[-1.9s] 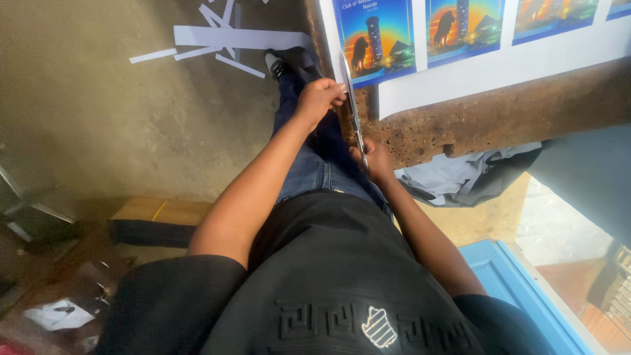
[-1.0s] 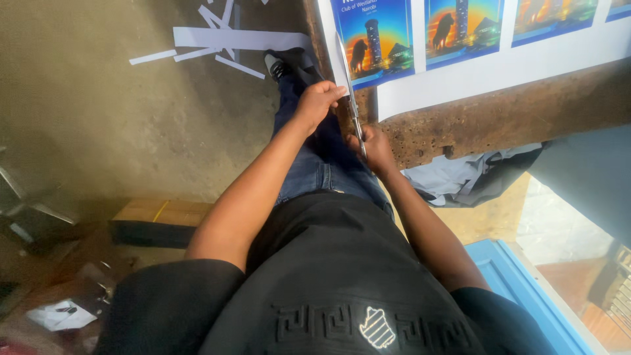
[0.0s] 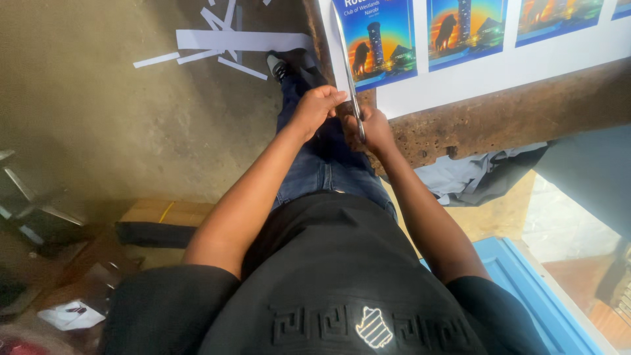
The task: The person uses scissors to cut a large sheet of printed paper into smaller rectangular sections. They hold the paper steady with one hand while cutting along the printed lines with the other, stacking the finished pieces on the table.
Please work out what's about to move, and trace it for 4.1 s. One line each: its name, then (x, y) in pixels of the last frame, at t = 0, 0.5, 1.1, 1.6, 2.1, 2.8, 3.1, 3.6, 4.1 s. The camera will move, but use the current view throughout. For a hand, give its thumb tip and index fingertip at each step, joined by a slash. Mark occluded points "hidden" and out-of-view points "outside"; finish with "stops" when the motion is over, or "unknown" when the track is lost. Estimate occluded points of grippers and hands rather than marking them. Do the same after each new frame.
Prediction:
long metal scissors: (351, 84) (349, 77) (347, 67) (345, 56) (343, 47) (340, 39) (340, 44) (343, 44) (346, 36)
white paper strip: (333, 47) (331, 45) (331, 41) (332, 40) (331, 37) (293, 47) (239, 107) (222, 116) hidden
left hand: (349, 92)/(342, 100) (347, 93)/(340, 102) (347, 93)/(342, 102) (347, 94)/(342, 103) (347, 94)/(341, 104) (309, 105)/(306, 111) (253, 127)/(254, 128) (210, 149)/(209, 149) (162, 115)/(166, 113)
right hand: (338, 118)/(350, 124) (343, 113)/(352, 119) (338, 103)/(347, 108) (339, 92)/(347, 97) (339, 86)/(342, 87) (337, 82)/(344, 81) (336, 77)/(342, 81) (341, 77)/(347, 78) (337, 83)/(347, 81)

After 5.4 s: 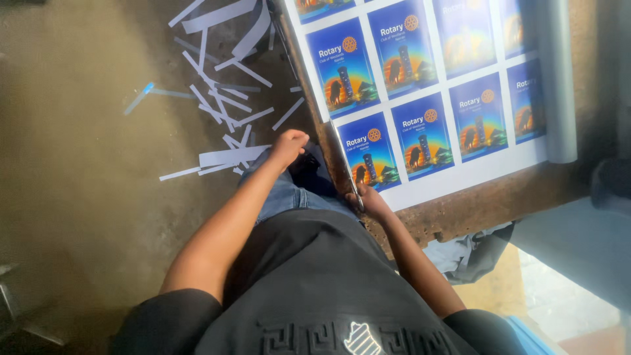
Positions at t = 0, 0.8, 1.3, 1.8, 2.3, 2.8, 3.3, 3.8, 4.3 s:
long metal scissors: (348, 170) (351, 166) (346, 162) (344, 157) (342, 157) (341, 156) (340, 148) (339, 147) (336, 139)
left hand: (308, 136)/(305, 134) (330, 125)/(326, 126) stops
right hand: (344, 199)/(352, 198) (344, 191)/(350, 193) (336, 181)/(344, 183) (335, 177)/(344, 181) (333, 180)/(343, 184) (334, 178)/(343, 183) (334, 171)/(341, 173) (334, 169)/(341, 172) (332, 159)/(341, 164)

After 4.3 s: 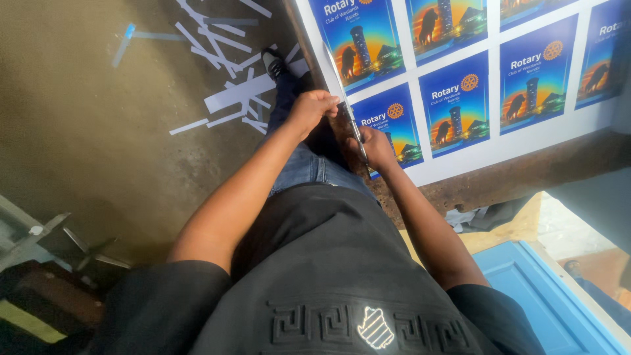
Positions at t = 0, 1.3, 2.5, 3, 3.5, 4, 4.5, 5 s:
long metal scissors: (351, 113) (342, 90) (337, 67) (332, 50) (334, 49) (336, 54) (383, 132) (376, 122)
white paper strip: (318, 49) (319, 51) (321, 44) (322, 47) (323, 40) (336, 58) (167, 102) (169, 113)
left hand: (340, 99)/(337, 103) (342, 100)/(337, 108) (344, 101)/(339, 109) (339, 103)/(338, 108) (341, 101)/(339, 109) (337, 111)/(334, 121) (213, 129)/(219, 135) (247, 126)/(244, 121)
right hand: (346, 140)/(357, 143) (337, 117)/(348, 121) (331, 99)/(340, 95) (338, 88)/(342, 87) (341, 85)/(349, 91) (343, 86)/(347, 90) (386, 162)/(389, 167) (370, 162)/(380, 160)

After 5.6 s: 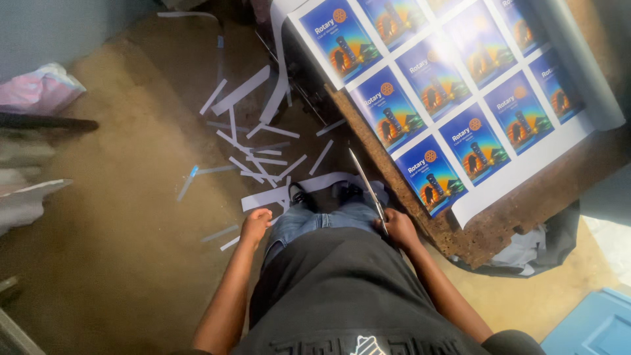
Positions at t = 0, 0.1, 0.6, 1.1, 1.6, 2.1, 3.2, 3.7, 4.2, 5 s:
long metal scissors: (372, 194) (364, 187) (369, 154) (385, 134) (376, 125) (377, 134) (362, 124) (361, 125) (354, 114) (350, 107)
left hand: (272, 212)/(270, 210) (262, 211)/(262, 209) (282, 172)/(281, 170) (327, 115)/(321, 116) (336, 94)/(330, 95) (337, 97)/(335, 102) stops
right hand: (374, 221)/(384, 222) (366, 215)/(376, 216) (367, 180)/(379, 185) (392, 152)/(400, 157) (380, 145)/(385, 150) (387, 152)/(390, 157) (362, 143)/(369, 144) (362, 144)/(371, 145) (356, 134)/(363, 137) (353, 124)/(361, 127)

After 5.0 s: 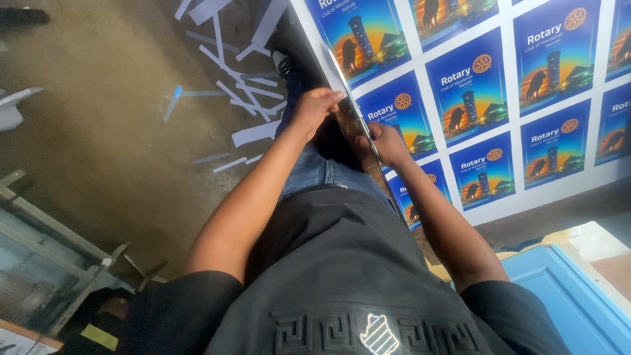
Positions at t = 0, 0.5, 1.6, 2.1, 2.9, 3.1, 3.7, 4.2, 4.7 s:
long metal scissors: (358, 111) (354, 104) (343, 80) (338, 68) (335, 56) (333, 52) (331, 42) (343, 95) (371, 161)
white paper strip: (317, 44) (316, 43) (313, 41) (312, 39) (313, 40) (312, 38) (311, 37) (280, 43) (232, 152)
left hand: (345, 94)/(340, 99) (345, 96)/(340, 102) (347, 95)/(341, 102) (347, 95)/(343, 102) (346, 94)/(343, 102) (346, 95)/(343, 103) (348, 97)/(343, 105) (306, 100)/(306, 103) (246, 163)/(245, 164)
right hand: (355, 140)/(365, 139) (355, 138)/(363, 136) (343, 116)/(354, 116) (335, 103)/(345, 104) (336, 100)/(344, 92) (336, 98)/(343, 92) (337, 86)/(342, 84) (353, 126)/(358, 125) (384, 189)/(393, 187)

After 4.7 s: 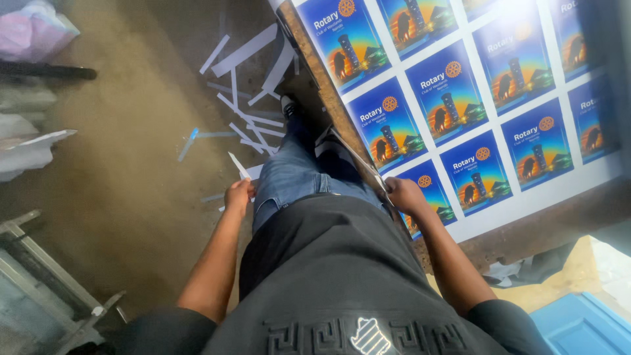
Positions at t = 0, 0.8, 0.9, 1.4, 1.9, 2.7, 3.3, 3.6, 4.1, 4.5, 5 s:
long metal scissors: (367, 168) (358, 201) (351, 211) (357, 249) (407, 268) (473, 266) (464, 248) (464, 248) (462, 245) (462, 245) (458, 240)
left hand: (252, 179)/(251, 180) (243, 213)/(243, 207) (243, 225)/(243, 220) (251, 240)/(253, 235) (320, 217)/(321, 211) (408, 223)/(398, 219) (412, 233)/(407, 236) stops
right hand: (381, 194)/(389, 192) (363, 230)/(372, 227) (357, 240)/(366, 238) (353, 276)/(367, 278) (398, 292)/(403, 297) (476, 295)/(482, 299) (469, 277)/(472, 276) (468, 276)/(471, 275) (464, 272)/(471, 273) (463, 272)/(471, 274) (461, 268)/(466, 267)

